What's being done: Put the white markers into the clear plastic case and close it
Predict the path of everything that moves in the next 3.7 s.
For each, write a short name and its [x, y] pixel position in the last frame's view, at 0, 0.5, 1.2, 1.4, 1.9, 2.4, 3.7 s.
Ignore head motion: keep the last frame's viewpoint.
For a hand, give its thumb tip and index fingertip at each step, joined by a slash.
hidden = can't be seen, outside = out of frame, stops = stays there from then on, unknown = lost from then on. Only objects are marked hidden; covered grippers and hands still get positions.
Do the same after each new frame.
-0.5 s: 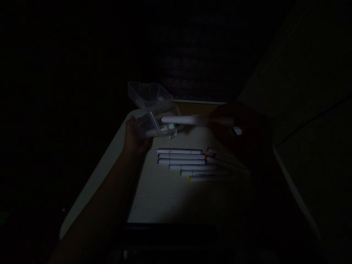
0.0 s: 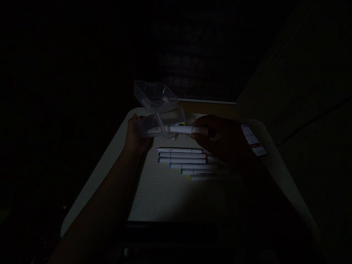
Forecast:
white marker with red ends: [180, 130] [167, 130] [160, 130] [159, 129] [159, 128] [159, 128] hidden
white marker with pink ends: [180, 150] [180, 150] [180, 150] [181, 151] [180, 152] [182, 148] [177, 129]
right hand: [194, 134]/[191, 128] [194, 133]/[189, 129] [196, 154]/[192, 147] [196, 158]/[191, 153] [194, 157]/[190, 153] [197, 150]/[192, 148] [203, 126]/[198, 119]

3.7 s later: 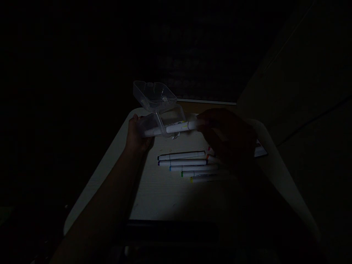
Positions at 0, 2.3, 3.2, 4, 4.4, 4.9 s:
white marker with pink ends: [175, 128] [157, 132] [156, 133] [159, 135] stops
white marker with dark teal ends: [181, 155] [181, 155] [227, 111] [178, 125] [176, 125] [167, 126]
right hand: [202, 126]/[197, 119] [200, 158]/[197, 155] [239, 108]/[235, 101] [198, 129]/[193, 121] [199, 129]/[193, 122] [200, 132]/[197, 136]

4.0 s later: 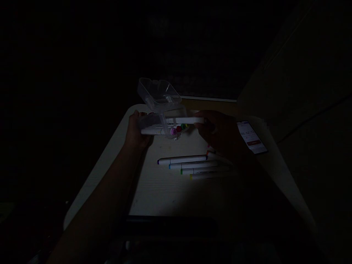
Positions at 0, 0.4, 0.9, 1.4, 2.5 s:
white marker with dark teal ends: [177, 121] [176, 121] [166, 122] [167, 121] hidden
right hand: [198, 125]/[192, 117] [199, 125]/[193, 118] [200, 129]/[197, 132] [198, 165]/[192, 156] [198, 162]/[194, 160]

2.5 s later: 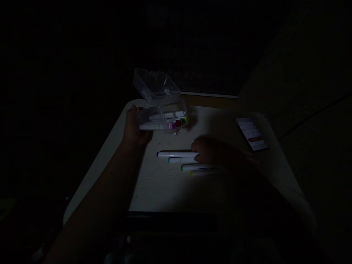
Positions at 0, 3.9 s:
white marker with dark blue ends: [182, 154] [164, 118]
right hand: [199, 158]/[194, 156] [210, 144]/[208, 141]

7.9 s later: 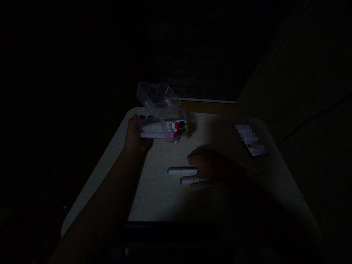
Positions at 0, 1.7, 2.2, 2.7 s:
white marker with light blue ends: [193, 171] [211, 129] [236, 107] [237, 105]
right hand: [199, 169]/[194, 169] [208, 129]/[203, 107] [235, 104]/[257, 72] [247, 104]/[252, 79]

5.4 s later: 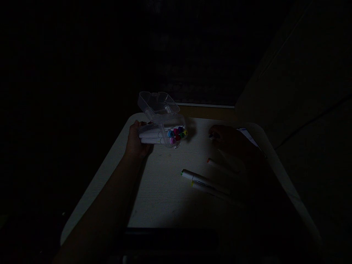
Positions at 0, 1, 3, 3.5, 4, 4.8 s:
white marker with purple ends: [231, 144] [222, 115] [165, 125] [165, 125] [165, 126] hidden
white marker with orange ends: [229, 169] [229, 169] [228, 177] [230, 183] [231, 182] hidden
right hand: [214, 140]/[209, 135] [244, 110]/[247, 101] [207, 170]/[201, 160] [200, 160]/[198, 152] [203, 167]/[204, 162] [184, 172]/[182, 170]

